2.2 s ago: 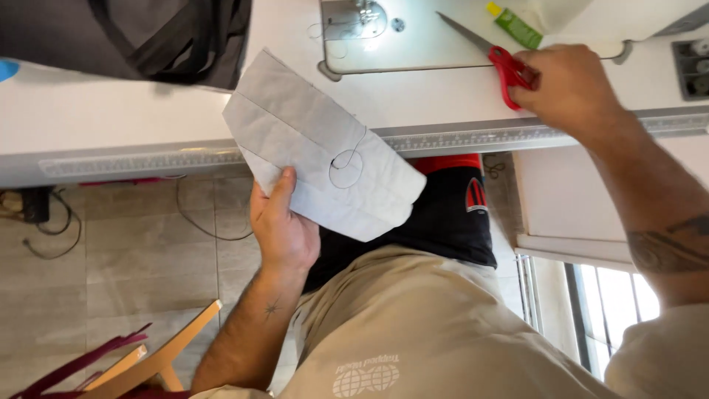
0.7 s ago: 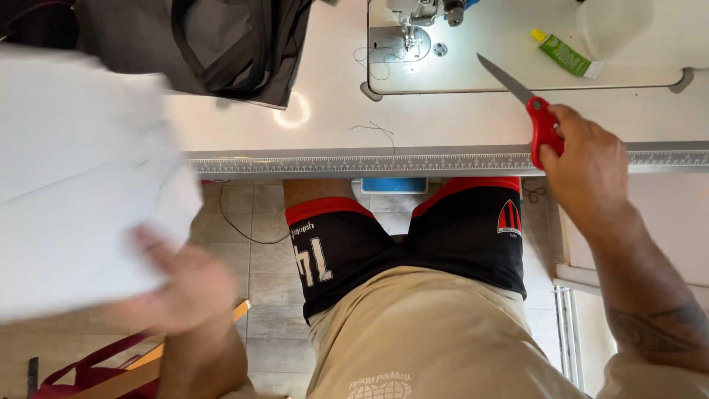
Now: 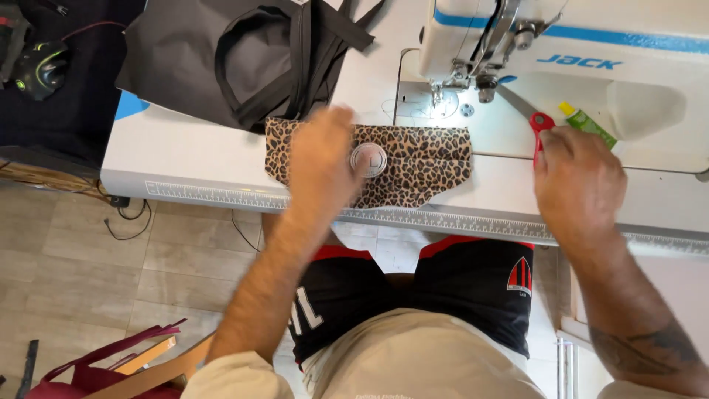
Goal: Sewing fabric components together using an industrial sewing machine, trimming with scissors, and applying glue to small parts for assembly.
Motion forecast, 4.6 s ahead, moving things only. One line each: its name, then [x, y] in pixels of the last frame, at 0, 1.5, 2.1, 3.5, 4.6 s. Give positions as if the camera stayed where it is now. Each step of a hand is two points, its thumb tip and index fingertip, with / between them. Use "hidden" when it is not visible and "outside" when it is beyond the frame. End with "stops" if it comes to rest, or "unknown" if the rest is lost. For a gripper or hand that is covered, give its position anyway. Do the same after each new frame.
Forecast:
leopard-print fabric panel with round logo: [371, 164] [371, 164] [371, 164] [371, 164] [391, 160]
black zipper tape: hidden [334, 198] [348, 213] [433, 257] [437, 230]
second black zipper tape: hidden hidden [181, 93] [323, 64] [323, 64]
left hand: [383, 148]/[355, 113] [256, 136]/[258, 133] [142, 14]/[129, 44] [423, 228]/[408, 180] [419, 101]/[421, 79]
right hand: [546, 157]/[545, 139] [401, 193]/[391, 195] [473, 272]/[462, 266] [473, 260]/[462, 256] [439, 224]/[436, 225]

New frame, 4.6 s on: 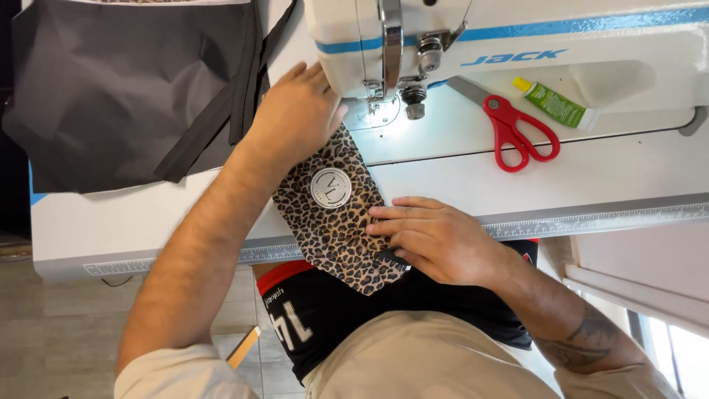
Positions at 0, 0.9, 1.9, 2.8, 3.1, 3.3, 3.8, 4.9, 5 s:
leopard-print fabric panel with round logo: [328, 188] [330, 206] [326, 206] [335, 234] [334, 218] [334, 218] [334, 221] [344, 226] [345, 227]
black zipper tape: [391, 257] [405, 275] [356, 237] [374, 228] [377, 221] stops
left hand: [349, 109]/[346, 83] [349, 183]/[325, 141] [342, 97]/[326, 118] [365, 143]/[363, 135] [363, 124]/[353, 118] [358, 107]/[359, 80] [350, 121]/[359, 108] [360, 171]/[364, 140] [360, 172]/[365, 143]
right hand: [392, 251]/[390, 251] [401, 276]/[399, 277] [355, 367]/[341, 391] [384, 203]/[368, 194] [386, 201]/[367, 194] [383, 199]/[368, 191] [384, 202]/[368, 192] [389, 198]/[369, 180] [389, 199]/[369, 180]

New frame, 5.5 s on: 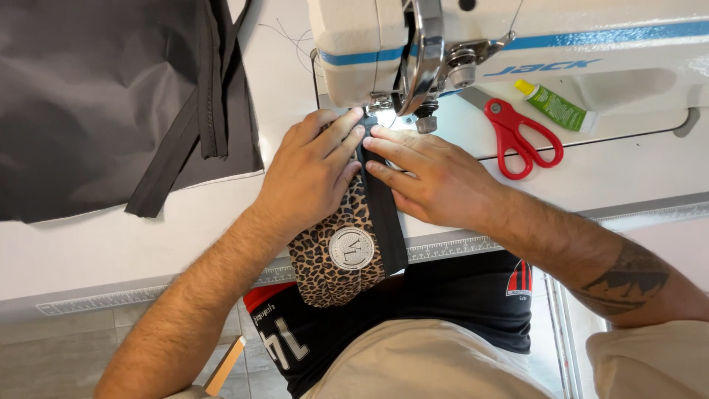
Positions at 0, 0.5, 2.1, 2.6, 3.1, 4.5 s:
leopard-print fabric panel with round logo: [346, 228] [347, 229] [346, 230] [346, 236] stops
left hand: [360, 158]/[362, 126] [359, 158]/[359, 124] [355, 173]/[372, 139] [357, 183]/[371, 146] [358, 181]/[373, 143] [355, 177]/[368, 144]

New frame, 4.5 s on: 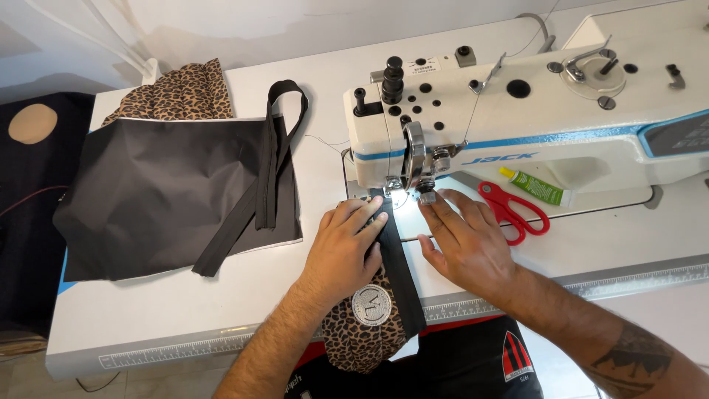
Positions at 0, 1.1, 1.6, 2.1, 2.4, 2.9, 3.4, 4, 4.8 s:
leopard-print fabric panel with round logo: [368, 297] [370, 309] [368, 304] [370, 302] [368, 300] [366, 292] [365, 277] [363, 260] [359, 255]
black zipper tape: [404, 294] [407, 309] [400, 310] [402, 311] [402, 311] [404, 309] [406, 298] [404, 294] [399, 294]
left hand: [375, 244]/[384, 217] [388, 264]/[390, 263] [376, 276]/[372, 238] [382, 278]/[385, 241] [382, 277]/[384, 246] [381, 267]/[383, 236] [379, 247]/[380, 218] [373, 239]/[374, 203] [395, 313]/[373, 228]
right hand: [422, 232]/[419, 208] [408, 276]/[392, 258] [408, 312]/[390, 291] [412, 312]/[392, 291] [412, 314]/[392, 291] [411, 300]/[393, 280] [409, 276]/[393, 259] [403, 272]/[385, 255] [415, 333]/[394, 317]

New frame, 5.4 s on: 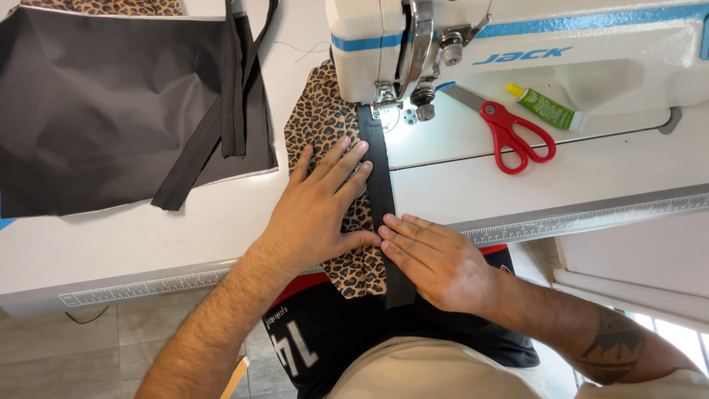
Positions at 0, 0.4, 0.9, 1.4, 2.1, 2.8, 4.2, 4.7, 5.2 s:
leopard-print fabric panel with round logo: [341, 182] [338, 162] [333, 135] [328, 114] [332, 104] [323, 95] [312, 56] [312, 52] [311, 50]
black zipper tape: [385, 222] [383, 211] [383, 194] [383, 192] [381, 200] [380, 189] [378, 176] stops
left hand: [384, 244]/[369, 166] [380, 223]/[364, 146] [376, 190]/[358, 117] [370, 174]/[357, 84] [374, 214]/[348, 130] [375, 208]/[367, 152] [351, 142]/[355, 112] [374, 156]/[357, 108] [376, 155]/[357, 89]
right hand: [404, 257]/[378, 243] [398, 233]/[376, 219] [397, 201]/[372, 188] [393, 186]/[374, 174] [406, 240]/[378, 232] [404, 230]/[379, 217] [386, 195]/[375, 189] [395, 203]/[377, 187] [419, 156]/[415, 123]

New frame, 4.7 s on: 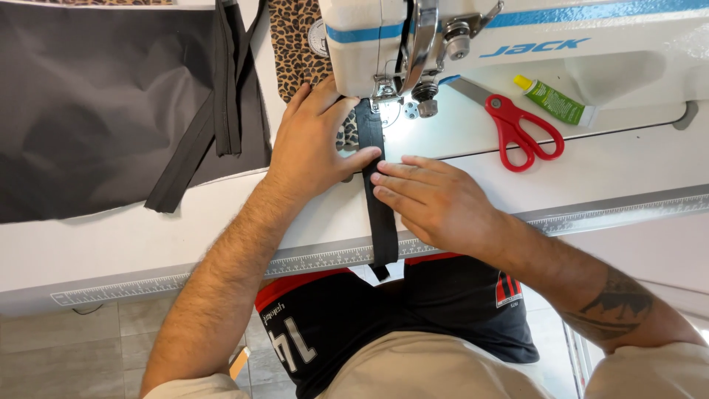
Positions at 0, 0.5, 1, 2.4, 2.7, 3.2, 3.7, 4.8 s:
leopard-print fabric panel with round logo: [309, 42] [309, 40] [307, 32] [306, 11] stops
black zipper tape: [377, 177] [375, 176] [376, 171] [377, 149] stops
black fabric sheet: [122, 111] [122, 111] [122, 111] [122, 111] [122, 111] [136, 120] [146, 207] [152, 195]
left hand: [375, 152]/[357, 101] [377, 151]/[357, 82] [376, 140]/[363, 74] [326, 121]/[310, 77] [114, 1]/outside [78, 35]/[72, 19] [188, 179]/[191, 181] [183, 175]/[150, 149]
right hand: [397, 201]/[378, 186] [423, 153]/[418, 119] [420, 154]/[419, 117] [416, 168]/[412, 143] [414, 168]/[408, 147] [411, 166]/[406, 143] [399, 176]/[393, 157] [398, 176]/[392, 163]

